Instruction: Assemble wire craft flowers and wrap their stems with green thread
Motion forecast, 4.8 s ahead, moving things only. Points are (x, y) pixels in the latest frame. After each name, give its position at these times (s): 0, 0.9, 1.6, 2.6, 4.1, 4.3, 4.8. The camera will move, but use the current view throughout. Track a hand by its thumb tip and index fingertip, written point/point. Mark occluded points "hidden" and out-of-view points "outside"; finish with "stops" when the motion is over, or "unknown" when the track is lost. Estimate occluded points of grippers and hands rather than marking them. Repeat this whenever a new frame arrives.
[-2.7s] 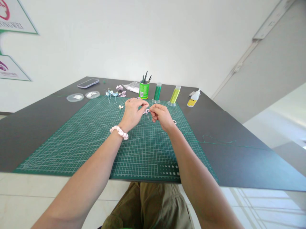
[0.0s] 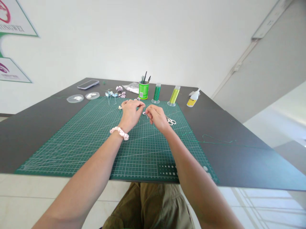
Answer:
left hand: (144, 105)/(146, 109) (149, 108)/(150, 112) (150, 109)/(152, 111) (145, 106)/(147, 109) (153, 109)/(154, 113) (153, 109)/(153, 113) (149, 107)/(150, 111)
right hand: (148, 109)/(146, 114) (152, 105)/(154, 111) (152, 107)/(155, 111) (147, 109)/(149, 114) (150, 108)/(153, 113) stops

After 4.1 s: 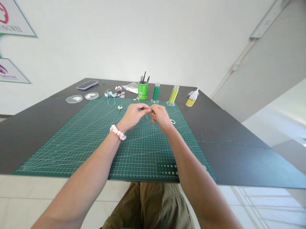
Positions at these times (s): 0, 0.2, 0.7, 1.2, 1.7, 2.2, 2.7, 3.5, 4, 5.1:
left hand: (152, 109)/(153, 113) (152, 109)/(152, 113) (148, 107)/(149, 110) (145, 106)/(147, 108) (146, 108)/(148, 111) (148, 110)/(149, 113) (151, 111)/(151, 114) (151, 110)/(152, 113) (149, 107)/(150, 111) (144, 107)/(146, 110)

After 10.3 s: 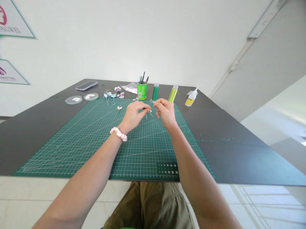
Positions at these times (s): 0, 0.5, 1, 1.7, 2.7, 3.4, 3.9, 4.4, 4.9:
left hand: (150, 109)/(152, 112) (149, 108)/(151, 110) (145, 105)/(148, 108) (144, 106)/(146, 109) (150, 109)/(152, 113) (147, 107)/(149, 109) (143, 105)/(146, 107) (144, 107)/(146, 111) (147, 110)/(149, 113)
right hand: (154, 103)/(155, 107) (148, 105)/(152, 110) (148, 109)/(148, 112) (147, 109)/(149, 114) (153, 106)/(155, 110) (149, 109)/(150, 112) (146, 110)/(147, 113) (147, 109)/(147, 113) (149, 106)/(150, 111)

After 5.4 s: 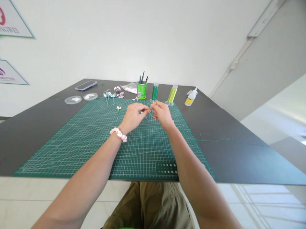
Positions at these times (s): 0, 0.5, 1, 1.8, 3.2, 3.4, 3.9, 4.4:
small wire flower with green thread-wrapped stem: (150, 109) (146, 107) (144, 106) (146, 108) (145, 106) (144, 106) (144, 106) (147, 108)
left hand: (150, 111)/(150, 113) (144, 107)/(146, 109) (141, 107)/(144, 108) (145, 110)/(147, 112) (144, 106)/(146, 107) (143, 105)/(144, 107) (142, 105)/(144, 108) (146, 110)/(148, 113)
right hand: (151, 105)/(152, 110) (146, 109)/(146, 113) (145, 110)/(145, 114) (148, 107)/(150, 112) (146, 109)/(147, 112) (146, 107)/(146, 111) (145, 107)/(148, 112) (147, 106)/(150, 111)

